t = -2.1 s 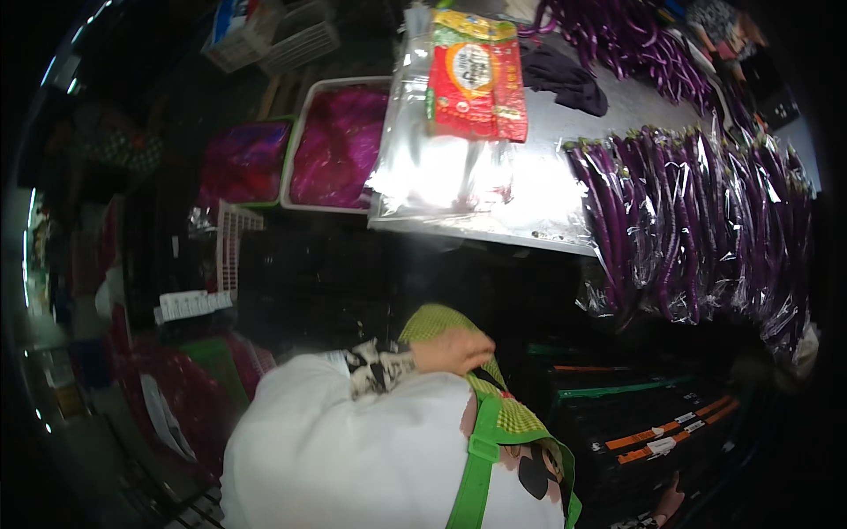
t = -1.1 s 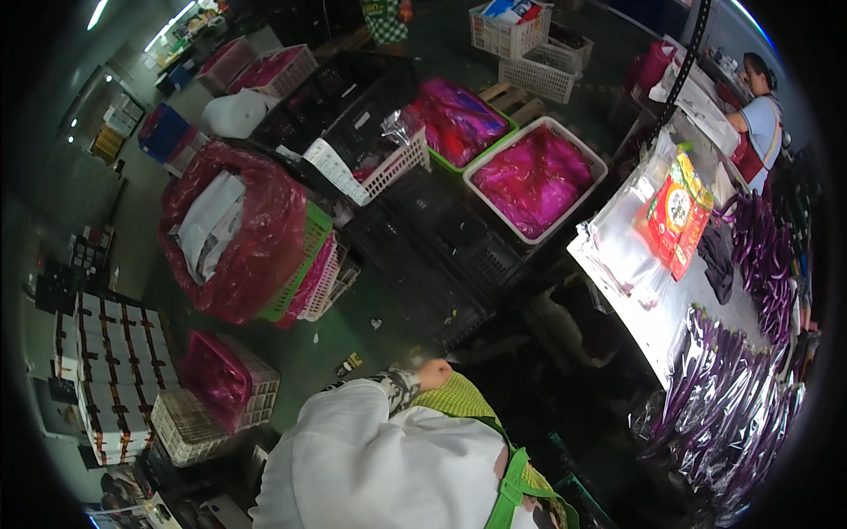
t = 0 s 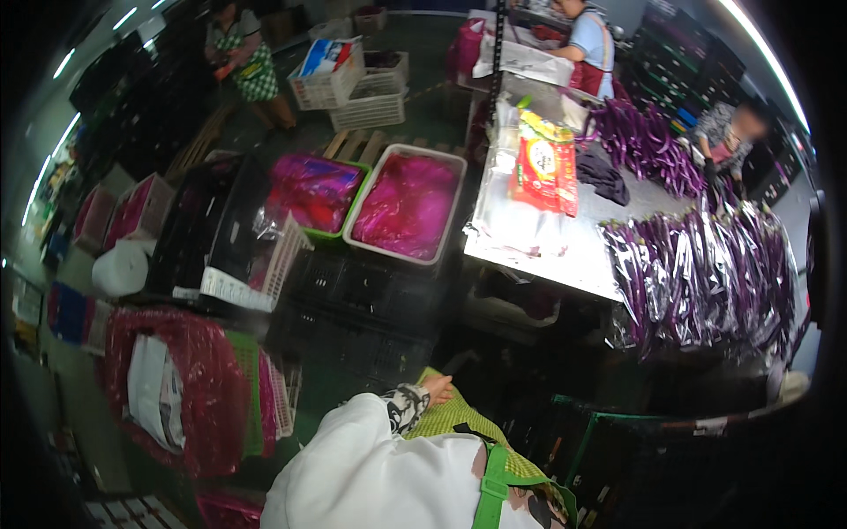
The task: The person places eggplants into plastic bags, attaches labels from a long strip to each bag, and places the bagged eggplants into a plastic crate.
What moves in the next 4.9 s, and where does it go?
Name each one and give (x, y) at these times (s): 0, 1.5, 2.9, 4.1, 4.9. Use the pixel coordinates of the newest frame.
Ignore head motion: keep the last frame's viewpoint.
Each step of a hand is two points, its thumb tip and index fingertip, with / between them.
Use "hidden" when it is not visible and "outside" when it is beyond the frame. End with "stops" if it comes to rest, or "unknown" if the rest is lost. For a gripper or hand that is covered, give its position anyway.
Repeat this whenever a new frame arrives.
black folding plastic crate: (351, 328) (348, 325) (361, 328) (362, 329) (370, 352)
left hand: (451, 378)/(449, 382) (344, 421)/(355, 417) (299, 346)/(277, 339) (369, 345)/(359, 354) (377, 362)/(368, 360)
right hand: (598, 451)/(606, 438) (281, 337)/(256, 353) (377, 339)/(368, 333) (369, 316)/(369, 301) (376, 316)/(363, 293)

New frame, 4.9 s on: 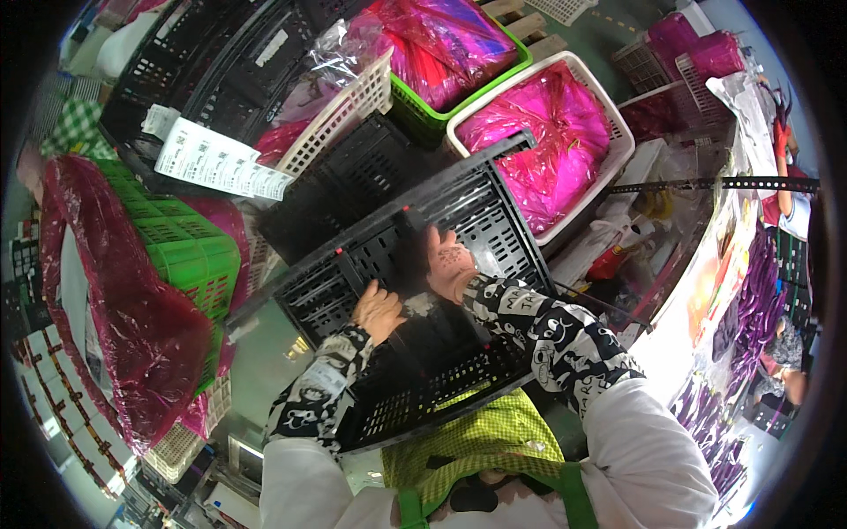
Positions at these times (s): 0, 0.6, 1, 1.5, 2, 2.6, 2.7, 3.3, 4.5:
black folding plastic crate: (401, 304) (419, 287) (393, 275) (379, 285) (413, 275) stops
long white label strip: (222, 161) (222, 161) (222, 161) (222, 161) (221, 155) (196, 184) (194, 186) (217, 281) (601, 464)
left hand: (402, 319)/(393, 310) (298, 362)/(295, 361) (284, 347)/(285, 354) (297, 335)/(287, 350) (277, 167)/(277, 171) (239, 193)/(237, 204) (238, 193)/(236, 203) (290, 300)/(305, 286) (648, 391)/(643, 383)
right hand: (436, 264)/(436, 222) (529, 186)/(533, 169) (507, 138)/(529, 110) (515, 210)/(513, 177) (458, 429)/(469, 422) (417, 412)/(429, 390) (410, 406)/(424, 381) (328, 304)/(334, 298) (574, 475)/(583, 459)

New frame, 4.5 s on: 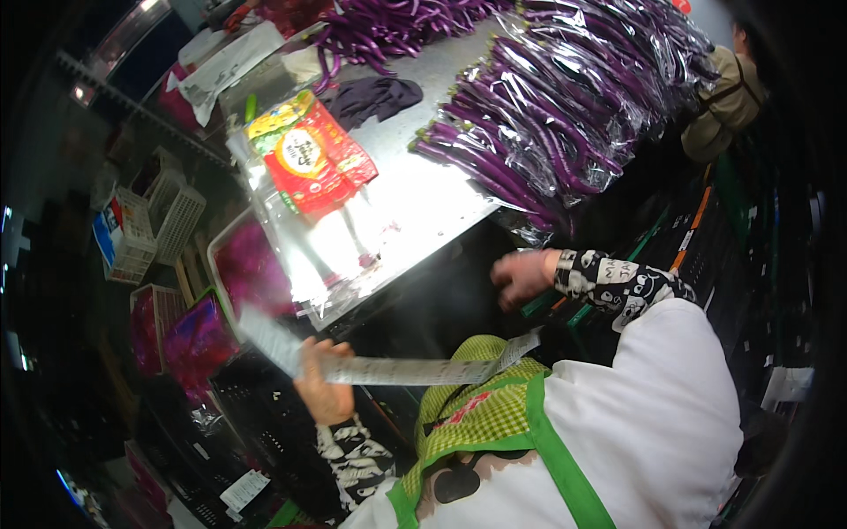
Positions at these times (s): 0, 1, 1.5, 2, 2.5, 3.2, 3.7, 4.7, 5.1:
long white label strip: (384, 372) (379, 228) (352, 238) (429, 163) (437, 193) (444, 199) (442, 216) (435, 241) (445, 244)
clear bag of eggplants: (487, 183) (441, 162) (427, 175) (421, 157) stops
left hand: (301, 353)/(311, 342) (361, 205)/(381, 206) (315, 198)/(310, 190) (458, 245)/(466, 229) (434, 209)/(437, 214) (429, 223)/(435, 229) (439, 228)/(445, 234) (433, 244)/(447, 250) (438, 248)/(447, 250)
right hand: (516, 305)/(511, 283) (476, 213)/(461, 181) (448, 230)/(449, 200) (435, 172)/(433, 151) (441, 214)/(444, 175) (446, 222)/(436, 197) (455, 237)/(447, 225) (422, 179)/(414, 152) (424, 181)/(450, 175)

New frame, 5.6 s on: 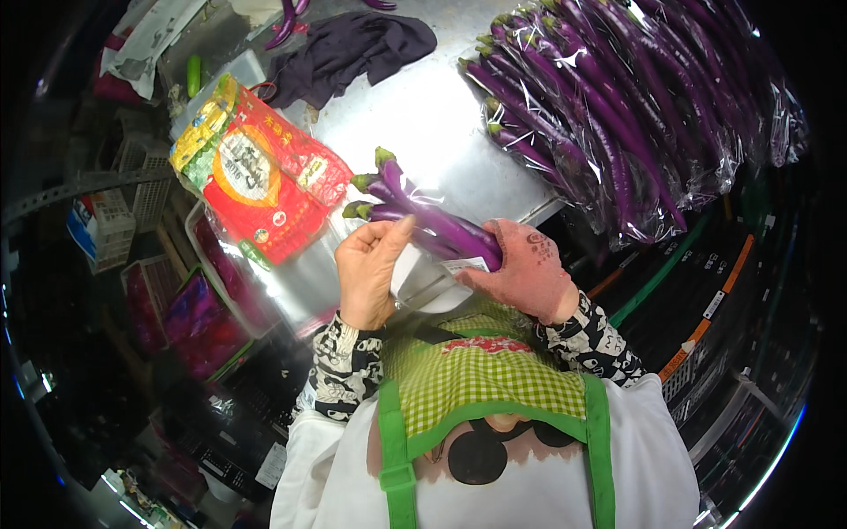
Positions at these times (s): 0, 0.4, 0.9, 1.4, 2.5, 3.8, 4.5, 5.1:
long white label strip: (421, 284) (434, 288) (436, 289) (435, 286) (443, 290) (441, 359) (429, 259) (499, 255)
clear bag of eggplants: (437, 230) (446, 231) (448, 230) (438, 226) (433, 230) (467, 250) (390, 158) (390, 158)
small white label: (464, 266) (477, 275) (477, 273) (470, 274) (479, 277) (466, 246) (378, 148) (378, 148)
left hand: (397, 218)/(406, 226) (434, 234)/(425, 233) (434, 246)/(428, 231) (423, 240)/(419, 230) (436, 247)/(421, 232) (444, 306)/(445, 273) (362, 166)/(382, 168) (456, 206)/(472, 192)
right hand: (465, 273)/(491, 235) (469, 288)/(492, 255) (471, 291)/(488, 260) (463, 292)/(483, 262) (480, 302)/(461, 264) (484, 267)/(461, 250) (466, 270)/(445, 231) (523, 263)/(503, 251)

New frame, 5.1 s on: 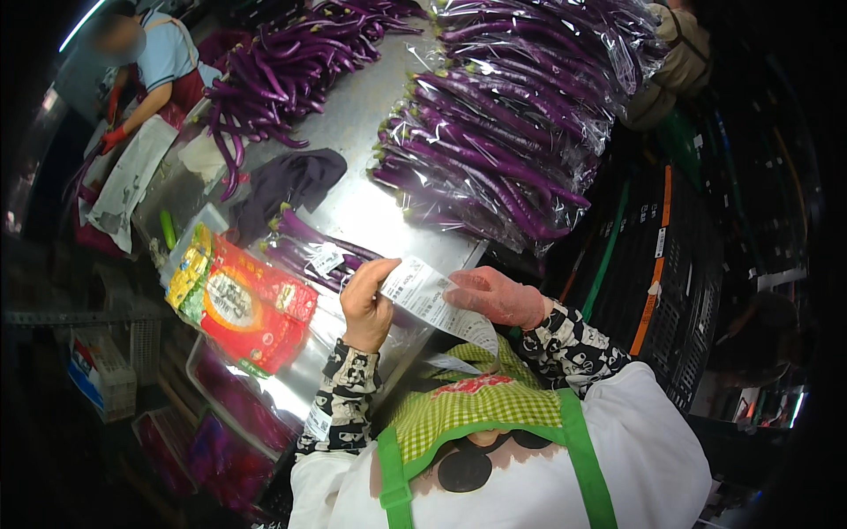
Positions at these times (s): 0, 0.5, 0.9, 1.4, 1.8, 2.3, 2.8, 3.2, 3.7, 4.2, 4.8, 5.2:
long white label strip: (434, 299) (483, 345) (481, 370) (484, 401) (428, 355) (414, 328) (418, 347) (479, 371) (398, 342) (415, 331) (459, 313) (463, 328)
clear bag of eggplants: (337, 262) (343, 266) (344, 271) (270, 306) (276, 340) stops
clear bag of eggplants: hidden hidden hidden hidden (497, 114) (513, 117) (492, 129) (371, 279) (342, 293) (342, 293) (358, 241) (360, 234)
small white label: (326, 259) (326, 259) (322, 266) (240, 283) (260, 324) stops
small white label: hidden hidden hidden hidden hidden hidden hidden hidden (386, 345) (393, 304) (406, 259) (356, 255)
left hand: (392, 279)/(396, 263) (473, 342)/(485, 325) (477, 371)/(484, 354) (463, 397)/(482, 382) (428, 351)/(428, 335) (421, 324)/(418, 306) (423, 344)/(424, 327) (458, 371)/(481, 356) (391, 335)/(394, 325) (385, 330)/(387, 328) (450, 241)/(446, 241) (448, 236)/(437, 222)
right hand: (448, 294)/(437, 295) (396, 300)/(407, 242) (382, 284)/(396, 270) (305, 326)/(305, 315) (460, 162)/(481, 120) (520, 134)/(536, 92) (495, 140)/(512, 108) (396, 282)/(409, 262) (399, 342)/(392, 317) (418, 291)/(417, 283) (422, 244)/(426, 241) (362, 243)/(366, 241)

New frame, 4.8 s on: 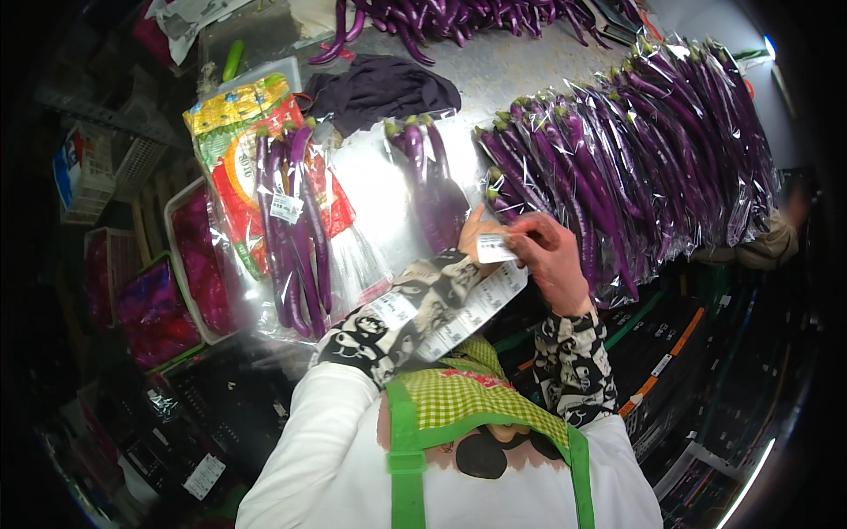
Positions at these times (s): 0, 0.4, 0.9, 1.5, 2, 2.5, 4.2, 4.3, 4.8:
long white label strip: (474, 311) (466, 325) (499, 306) (494, 407) (428, 313) (473, 320) (455, 335) (460, 335) (471, 335)
clear bag of eggplants: (434, 188) (435, 181) (417, 203) (368, 195) (326, 218) stops
clear bag of eggplants: hidden hidden hidden (582, 211) (593, 203) (575, 227) (449, 206) stops
small white label: (495, 247) (432, 202) (401, 215) (355, 149) (312, 184) stops
left hand: (510, 244)/(504, 240) (507, 236)/(505, 217) (485, 298)/(483, 291) (481, 379)/(486, 366) (413, 275)/(412, 270) (454, 307)/(466, 302) (438, 337)/(428, 329) (442, 334)/(440, 329) (454, 329)/(466, 323)
right hand: (506, 238)/(508, 236) (440, 193)/(443, 194) (417, 223)/(448, 195) (373, 177)/(368, 179) (578, 226)/(620, 202) (562, 224)/(587, 218) (459, 192)/(458, 194) (446, 187)/(460, 183) (435, 191)/(471, 185)

